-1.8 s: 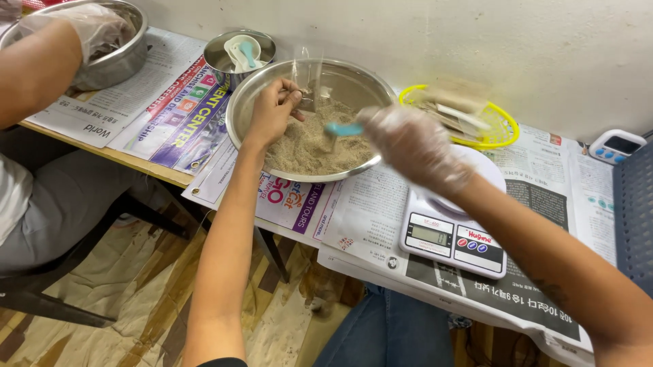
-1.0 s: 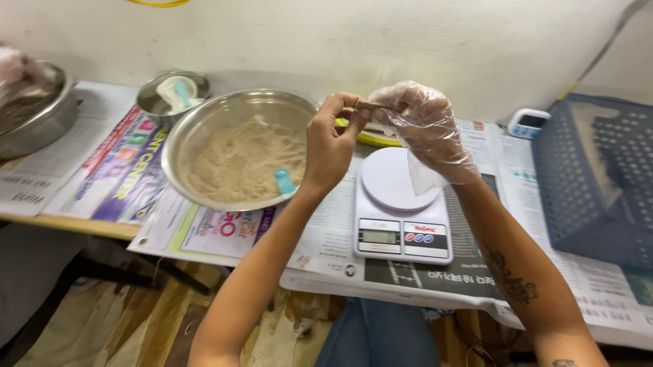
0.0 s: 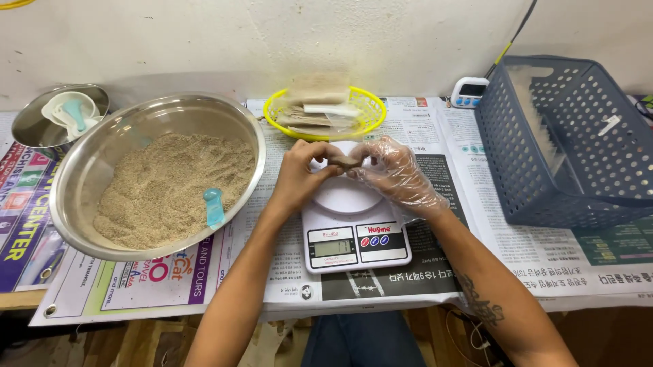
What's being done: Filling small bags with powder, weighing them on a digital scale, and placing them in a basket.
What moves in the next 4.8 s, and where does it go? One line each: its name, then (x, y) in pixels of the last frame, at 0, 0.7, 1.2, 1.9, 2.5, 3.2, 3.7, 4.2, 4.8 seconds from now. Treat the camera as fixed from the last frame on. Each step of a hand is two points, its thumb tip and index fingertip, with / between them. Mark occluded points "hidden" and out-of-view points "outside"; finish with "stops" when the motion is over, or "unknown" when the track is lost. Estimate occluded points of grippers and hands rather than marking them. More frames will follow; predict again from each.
small clear plastic bag of powder: (346, 157) (347, 161) (347, 167) (346, 168) (348, 177) (348, 173) (348, 173) (348, 173) (342, 170)
left hand: (343, 171)/(340, 158) (350, 170)/(343, 159) (347, 159)/(344, 158) (343, 148)/(343, 161) (342, 171)/(331, 138) (331, 144)/(322, 132) (330, 144)/(322, 137) (324, 152)/(319, 161) (335, 147)/(334, 149)
right hand: (347, 170)/(352, 161) (349, 166)/(353, 160) (352, 157)/(352, 153) (348, 162)/(349, 153) (354, 174)/(356, 138) (374, 139)/(378, 132) (375, 137)/(379, 132) (374, 141)/(377, 137) (350, 160)/(358, 134)

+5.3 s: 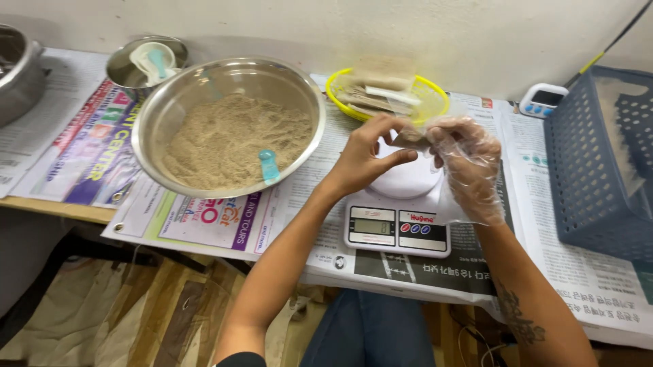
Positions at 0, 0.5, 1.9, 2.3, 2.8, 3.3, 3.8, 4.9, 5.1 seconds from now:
small clear plastic bag of powder: (411, 133) (343, 102) (240, 94) (245, 104) (253, 116) (235, 101) (204, 78) (345, 82) (390, 109)
light blue measuring spoon: (268, 166) (268, 166) (293, 44) (258, 103) (277, 111) (295, 75) (283, 133) (269, 167) (269, 167)
left hand: (418, 154)/(411, 129) (338, 127)/(339, 123) (225, 123)/(233, 108) (215, 119)/(235, 106) (224, 118)/(235, 113) (210, 108)/(220, 103) (186, 99)/(192, 95) (351, 106)/(346, 82) (394, 111)/(397, 110)
right hand: (430, 129)/(433, 129) (365, 135)/(365, 116) (314, 25)/(298, 23) (261, 99)/(251, 81) (289, 95)/(279, 95) (317, 73)/(306, 73) (299, 122)/(283, 122) (351, 107)/(356, 99) (393, 116)/(398, 114)

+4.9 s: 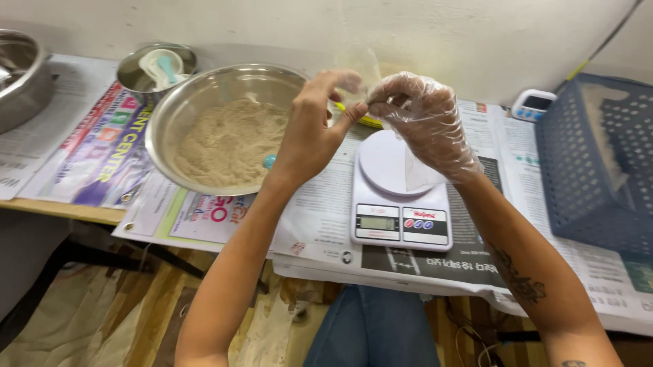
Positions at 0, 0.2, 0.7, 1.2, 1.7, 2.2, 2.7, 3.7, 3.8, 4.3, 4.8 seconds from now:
small clear plastic bag of powder: (359, 84) (398, 110) (408, 145) (402, 150) (404, 157) (401, 153) (402, 153) (402, 153) (402, 153) (407, 152) (386, 149)
left hand: (365, 107)/(360, 84) (403, 112)/(405, 110) (402, 151)/(400, 140) (403, 159)/(399, 150) (397, 149)/(392, 154) (389, 146)/(378, 153) (387, 137)/(379, 146) (388, 136)/(380, 138) (390, 136)/(381, 141) (404, 143)/(402, 142) (395, 165)/(393, 147)
right hand: (365, 107)/(370, 100) (402, 116)/(407, 114) (416, 140)/(416, 137) (407, 154)/(414, 147) (418, 150)/(421, 133) (413, 152)/(422, 130) (426, 138)/(432, 128) (435, 135)/(430, 131) (435, 136)/(429, 132) (418, 149)/(425, 131) (392, 133)/(397, 127)

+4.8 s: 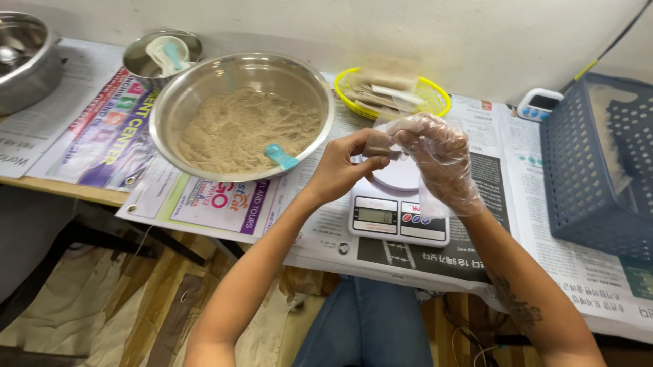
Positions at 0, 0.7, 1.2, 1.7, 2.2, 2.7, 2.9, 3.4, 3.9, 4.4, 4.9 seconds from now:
small clear plastic bag of powder: (385, 143) (238, 85) (252, 88) (257, 95) (262, 98) (273, 115) (273, 109) (237, 90) (212, 61) (379, 75) (409, 144)
light blue measuring spoon: (281, 157) (277, 148) (317, 121) (293, 70) (272, 102) (296, 108) (300, 100) (318, 69) (284, 156) (272, 163) (272, 163)
left hand: (392, 159)/(391, 141) (242, 104)/(229, 88) (250, 119)/(245, 99) (245, 123)/(246, 108) (244, 113)/(249, 98) (243, 115)/(251, 110) (243, 116)/(251, 111) (216, 107)/(224, 104) (216, 94)/(216, 90) (356, 95)/(354, 89) (409, 148)/(408, 138)
right hand: (390, 127)/(396, 121) (260, 135)/(257, 114) (330, 86)/(328, 80) (299, 44)/(290, 53) (285, 80)/(267, 77) (313, 93)/(300, 96) (316, 87)/(307, 84) (337, 65)/(332, 61) (270, 160)/(277, 147) (385, 91)/(384, 82) (414, 149)/(421, 145)

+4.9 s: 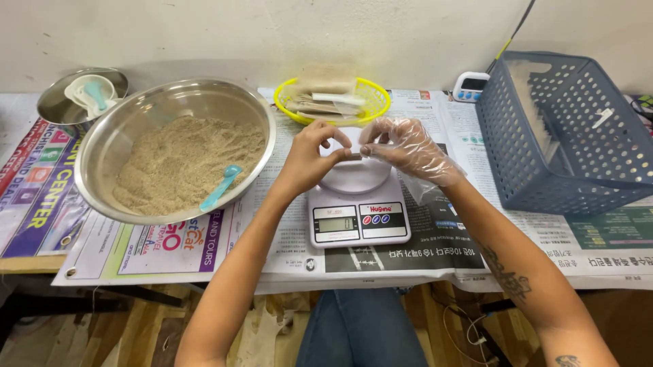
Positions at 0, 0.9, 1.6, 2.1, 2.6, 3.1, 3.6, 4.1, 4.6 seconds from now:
left hand: (351, 151)/(348, 141) (345, 149)/(342, 140) (336, 134)/(322, 109) (329, 135)/(323, 113) (329, 134)/(324, 117) (336, 139)/(325, 126) (342, 141)/(326, 130) (340, 135)/(327, 148) (334, 130)/(321, 127)
right hand: (355, 151)/(361, 145) (358, 149)/(361, 143) (362, 149)/(371, 147) (369, 141)/(376, 147) (370, 132)/(378, 130) (373, 135)/(379, 129) (371, 136)/(374, 133) (373, 138)/(368, 136) (378, 130)/(379, 124)

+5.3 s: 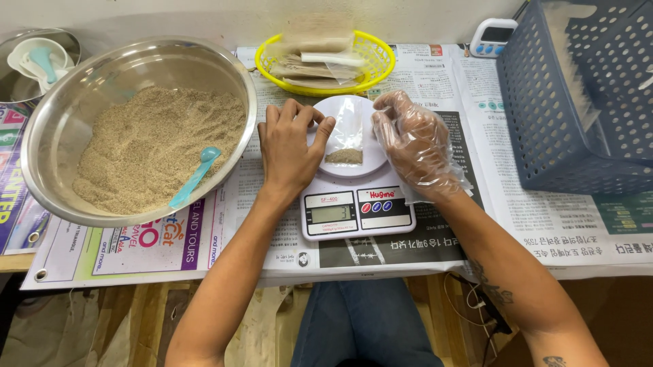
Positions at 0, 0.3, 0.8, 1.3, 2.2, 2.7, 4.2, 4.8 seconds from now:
small clear plastic bag of powder: (346, 134) (348, 139) (360, 123) (434, 141) (652, 126) (616, 126) hidden hidden
left hand: (334, 117)/(321, 126) (342, 124)/(334, 127) (354, 128)/(349, 119) (415, 149)/(405, 141) (598, 110)/(598, 117) (606, 102)/(602, 104) (625, 85)/(611, 80) (302, 57)/(305, 57)
right hand: (379, 111)/(376, 109) (371, 118)/(368, 108) (372, 114)/(370, 114) (426, 146)/(432, 140) (631, 152)/(632, 160) (638, 164)/(589, 168) (638, 118)/(627, 119) (386, 120)/(398, 119)

